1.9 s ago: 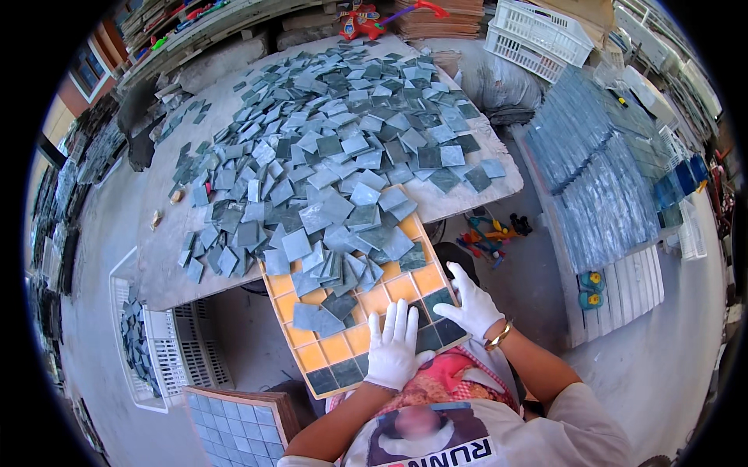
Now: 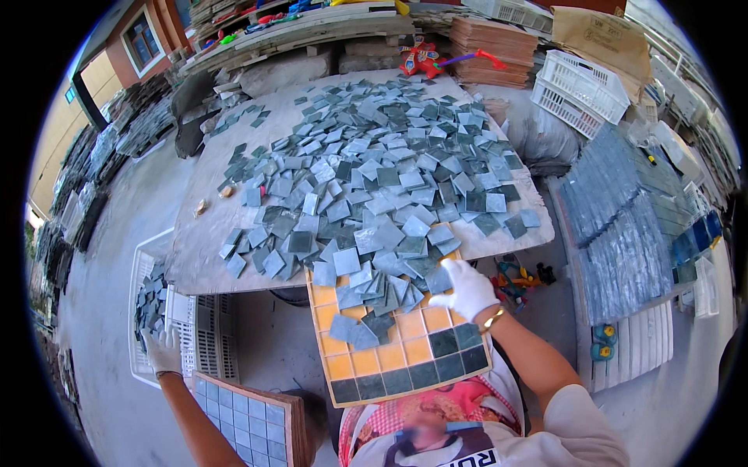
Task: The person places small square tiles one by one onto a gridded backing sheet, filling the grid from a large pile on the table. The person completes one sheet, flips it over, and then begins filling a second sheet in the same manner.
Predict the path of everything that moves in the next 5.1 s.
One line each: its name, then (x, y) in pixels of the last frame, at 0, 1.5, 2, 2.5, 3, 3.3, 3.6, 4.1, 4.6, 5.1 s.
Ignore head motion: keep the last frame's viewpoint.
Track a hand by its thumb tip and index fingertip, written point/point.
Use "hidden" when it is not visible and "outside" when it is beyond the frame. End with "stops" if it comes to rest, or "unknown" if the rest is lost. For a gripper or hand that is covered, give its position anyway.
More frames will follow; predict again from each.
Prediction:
green mottled square tile: (438, 280) hidden hidden hidden (463, 309) stops
dark green square tile: hidden hidden (442, 302) (436, 320) stops
gray-green square tile: hidden hidden (409, 298) (411, 345) (408, 345) (413, 355) (409, 352) (390, 357) stops
dark gray-green square tile: hidden hidden hidden (383, 326) (383, 326) (383, 326) (389, 329) (392, 343) (392, 352) (388, 355)
green veined square tile: hidden hidden hidden hidden hidden hidden hidden (375, 330) (380, 331) (336, 338)
left hand: (150, 330)/(157, 322) (395, 317)/(392, 284) (404, 317)/(404, 288) (411, 363)/(404, 332) (383, 357)/(380, 326) (384, 356)/(368, 323) (402, 349)/(379, 318) (379, 350)/(376, 327) (379, 351)/(372, 323) (336, 350)/(319, 327)
right hand: (436, 293)/(446, 263) (430, 288)/(439, 257) (450, 316)/(442, 287) (443, 330)/(433, 308) (420, 356)/(416, 336) (438, 374)/(432, 355) (430, 367)/(425, 345) (410, 344)/(414, 321) (408, 364)/(400, 338) (397, 348)/(396, 342)

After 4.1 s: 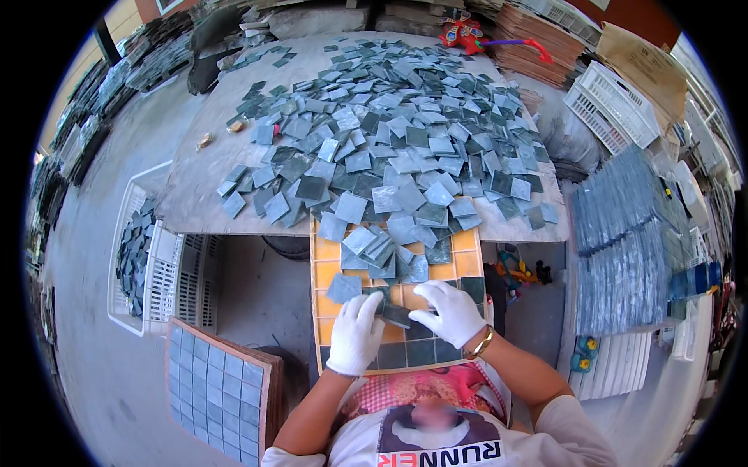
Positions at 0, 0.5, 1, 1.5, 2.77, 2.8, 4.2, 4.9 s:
dark gray-green square tile: (395, 314) (389, 324) (383, 325) (363, 326) (374, 362) stops
green veined square tile: (376, 297) (380, 299) (333, 300) (313, 331) (333, 333) stops
left hand: (376, 319)/(379, 294) (375, 320)/(373, 288) (330, 313)/(317, 285) (315, 348)/(299, 322) (330, 350)/(322, 323) (329, 350)/(322, 322) (334, 326)/(319, 298) (359, 268)/(352, 250)
right hand: (411, 318)/(419, 294) (404, 339)/(400, 310) (396, 320)/(395, 313) (372, 315)/(372, 311) (428, 282)/(422, 277) (420, 290)/(414, 283) (359, 267)/(353, 259) (379, 271)/(400, 228)

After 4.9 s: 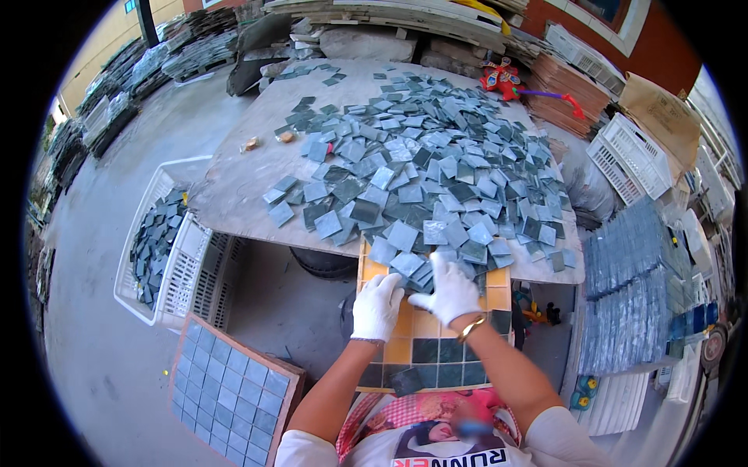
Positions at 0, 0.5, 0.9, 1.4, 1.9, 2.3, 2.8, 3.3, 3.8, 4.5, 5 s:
dark gray-green square tile: (406, 382) (406, 382) (406, 382) (406, 382) (406, 382) (406, 382) (406, 382) (406, 382) (406, 383) (407, 352) (382, 348)
blue-green square tile: hidden hidden (456, 300) (404, 324) (399, 325) stops
dark green square tile: hidden hidden (404, 286) (374, 313) (373, 321) stops
dark green square tile: hidden (423, 300) (423, 300) (423, 300) (423, 300) (423, 300) (423, 300) (431, 298) (397, 351) stops
dark green square tile: hidden hidden hidden hidden hidden hidden hidden hidden (452, 300) (437, 292) (428, 317)
left hand: (399, 292)/(396, 275) (397, 300)/(398, 272) (398, 293)/(398, 273) (370, 313)/(376, 297) (373, 337)/(373, 303) (368, 339)/(373, 312) (399, 339)/(398, 308) (398, 350)/(392, 330) (404, 398)/(401, 372) (401, 364)/(400, 337) (382, 362)/(371, 337)
right hand: (416, 297)/(439, 259) (424, 296)/(439, 268) (452, 320)/(455, 293) (405, 339)/(406, 310) (404, 338)/(399, 314) (415, 326)/(412, 308) (425, 312)/(414, 290) (426, 314)/(444, 288) (404, 362)/(400, 339) (436, 301)/(452, 276) (435, 309)/(433, 302)

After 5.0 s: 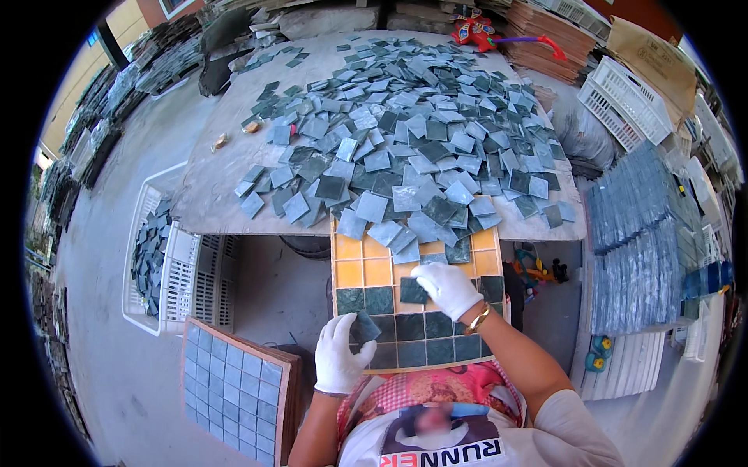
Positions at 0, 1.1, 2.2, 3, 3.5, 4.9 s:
green tile with white streaks: (458, 250) (450, 257) (434, 302) hidden hidden hidden
teal square tile: hidden hidden hidden (393, 222) (362, 247) (354, 255)
left hand: (369, 343)/(353, 317) (422, 313)/(420, 276) (192, 312)/(198, 311) (389, 221)/(388, 209) (350, 236)/(351, 231) (407, 294)/(402, 264)
right hand: (418, 281)/(415, 273) (465, 247)/(453, 242) (435, 307)/(440, 290) (437, 221)/(442, 193) (478, 217)/(491, 198) (441, 294)/(437, 284)

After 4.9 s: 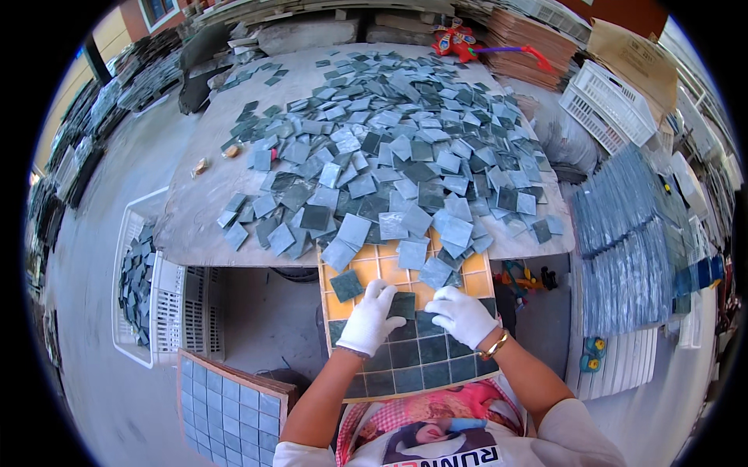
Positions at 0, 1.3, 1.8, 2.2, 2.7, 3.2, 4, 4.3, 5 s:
dark gray-green square tile: hidden (411, 282) (416, 288) (426, 295) stops
blue-green square tile: (436, 272) (436, 272) (469, 277) (456, 289) stops
gray-green square tile: hidden hidden hidden hidden hidden (471, 226) (483, 279) (478, 287) (479, 286)
left hand: (401, 320)/(394, 291) (405, 283)/(404, 262) (411, 307)/(407, 275) (416, 310)/(420, 286) (455, 327)/(451, 281) (484, 324)/(492, 302) (436, 265)/(437, 228) (438, 263)/(441, 228) (413, 222)/(410, 199)
right hand: (434, 319)/(430, 309) (432, 282)/(441, 258) (460, 277)/(455, 264) (450, 292)/(446, 280) (442, 255)/(456, 225) (461, 248)/(461, 227) (483, 274)/(481, 269) (476, 294)/(475, 281) (469, 250)/(470, 220)

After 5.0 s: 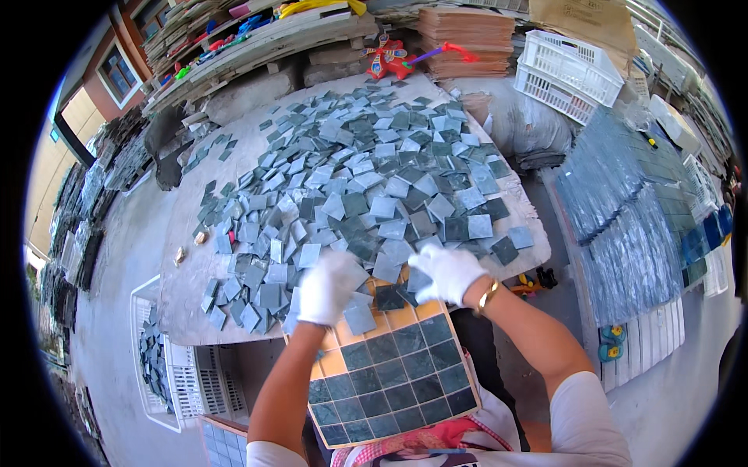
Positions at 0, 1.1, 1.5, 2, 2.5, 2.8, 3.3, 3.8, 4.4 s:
dark green square tile: (390, 297) (425, 303) stops
dark green square tile: (420, 278) (449, 274) (438, 284) (419, 279) stops
dark green square tile: hidden hidden hidden hidden (402, 232) (411, 242) (419, 242) (414, 270) (424, 276)
blue-gray square tile: hidden (385, 269) (385, 269) (385, 269) (385, 269) (390, 268) (355, 312) (391, 317) (401, 313)
left hand: (358, 279)/(349, 257) (426, 321)/(416, 296) (449, 345)/(433, 311) (387, 326)/(365, 291) (371, 296)/(349, 263) (403, 287)/(391, 255) (372, 322)/(355, 291) (405, 328)/(397, 295) (414, 334)/(408, 317)
right hand: (423, 291)/(418, 260) (448, 294)/(450, 264) (441, 299)/(441, 262) (425, 292)/(420, 265) (411, 235)/(406, 224) (419, 234)/(414, 224) (425, 245)/(421, 238) (426, 266)/(425, 258) (441, 266)/(437, 260)

